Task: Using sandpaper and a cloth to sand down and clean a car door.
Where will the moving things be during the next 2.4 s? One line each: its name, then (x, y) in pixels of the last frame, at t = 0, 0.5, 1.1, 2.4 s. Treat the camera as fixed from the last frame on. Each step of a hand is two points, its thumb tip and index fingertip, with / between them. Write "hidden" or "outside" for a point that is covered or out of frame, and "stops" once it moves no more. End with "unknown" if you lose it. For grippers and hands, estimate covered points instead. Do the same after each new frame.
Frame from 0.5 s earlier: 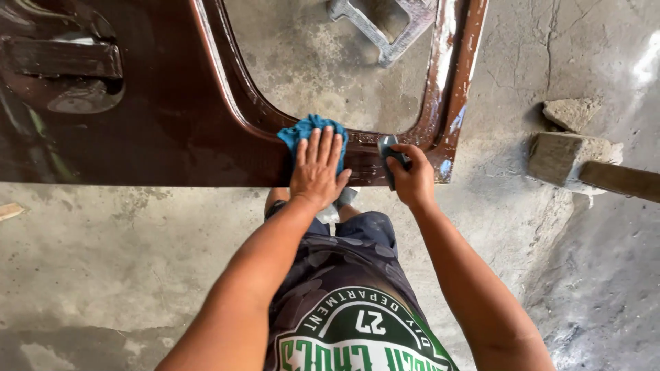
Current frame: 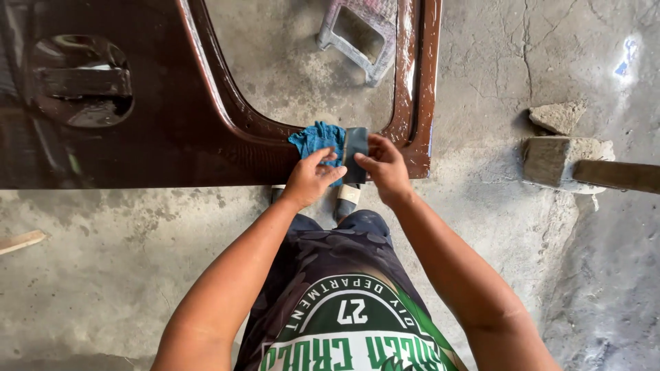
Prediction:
blue cloth: (319, 143) (319, 143) (319, 143) (289, 134)
folded gray sandpaper: (356, 154) (290, 143) (284, 152) (267, 120)
left hand: (343, 169)/(332, 145) (286, 151)/(289, 147) (277, 147)/(283, 148) (261, 120)/(263, 108)
right hand: (361, 156)/(370, 137) (292, 144)/(296, 143) (291, 150)/(290, 141) (284, 153)/(307, 130)

